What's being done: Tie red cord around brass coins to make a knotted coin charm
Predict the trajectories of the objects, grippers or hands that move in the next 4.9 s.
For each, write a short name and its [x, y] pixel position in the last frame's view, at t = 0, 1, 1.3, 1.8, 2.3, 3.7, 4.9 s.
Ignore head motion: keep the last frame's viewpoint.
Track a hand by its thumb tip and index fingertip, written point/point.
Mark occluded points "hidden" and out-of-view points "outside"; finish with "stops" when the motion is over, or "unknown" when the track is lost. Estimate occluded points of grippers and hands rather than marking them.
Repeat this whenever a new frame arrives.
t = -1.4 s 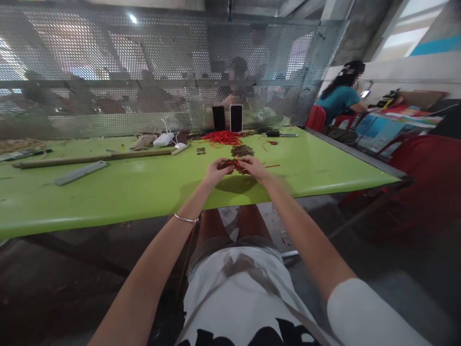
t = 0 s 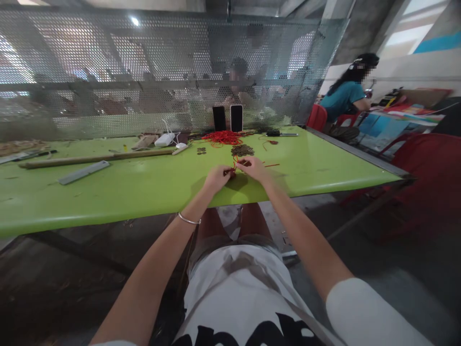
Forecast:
right hand: [235, 165]/[237, 166] [234, 171]/[236, 172] stops

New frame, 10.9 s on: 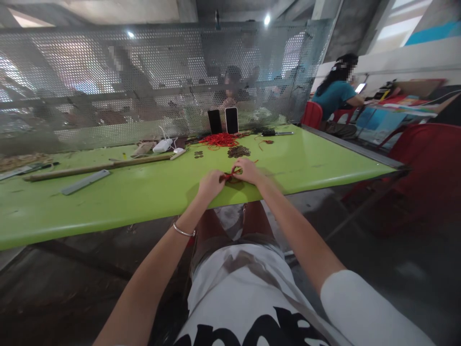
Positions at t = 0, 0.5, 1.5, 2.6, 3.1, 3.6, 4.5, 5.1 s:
right hand: [231, 173]/[233, 170] [229, 175]/[231, 172] [231, 174]/[232, 171] [233, 170]/[235, 168] [232, 170]/[233, 165] [232, 160]/[232, 167] [234, 157]/[233, 160] [236, 154]/[236, 162]

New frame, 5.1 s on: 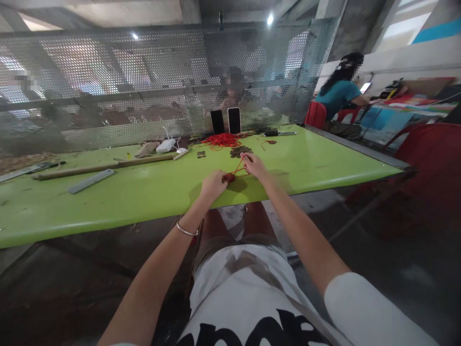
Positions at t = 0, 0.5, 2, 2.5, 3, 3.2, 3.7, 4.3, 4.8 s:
right hand: [239, 155]/[239, 162] [243, 151]/[241, 162] [242, 162]/[243, 161] [234, 176]/[237, 174] stops

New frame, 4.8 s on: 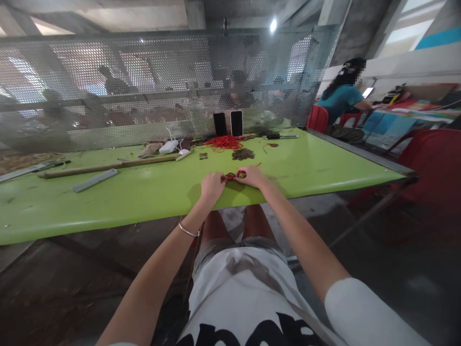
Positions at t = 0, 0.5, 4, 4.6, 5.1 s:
brass coin charm with red cord: [230, 178] [229, 179] [227, 175] [220, 162] [227, 154]
left hand: [225, 180]/[226, 180] [226, 180]/[223, 180] [232, 180]/[231, 173] [223, 163]/[223, 163] [225, 151]/[227, 153]
right hand: [235, 178]/[238, 177] [235, 180]/[237, 178] [213, 144]/[210, 140] [224, 161]/[229, 168] [231, 153]/[239, 159]

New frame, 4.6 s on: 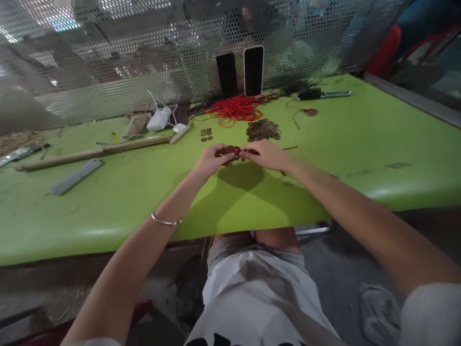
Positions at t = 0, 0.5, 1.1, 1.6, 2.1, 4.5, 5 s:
brass coin charm with red cord: [230, 153] [240, 138] [248, 151] [244, 153] [244, 152] [241, 149] [240, 153]
left hand: [235, 154]/[235, 152] [238, 134]/[240, 136] [250, 144]/[252, 149] [246, 143]/[247, 149] [249, 148]/[250, 150] [247, 149]/[247, 151] [248, 154]/[248, 156]
right hand: [237, 153]/[243, 160] [247, 138]/[259, 146] [255, 152]/[265, 157] [252, 156]/[257, 162] [254, 154]/[259, 161] [250, 144]/[250, 148] unknown

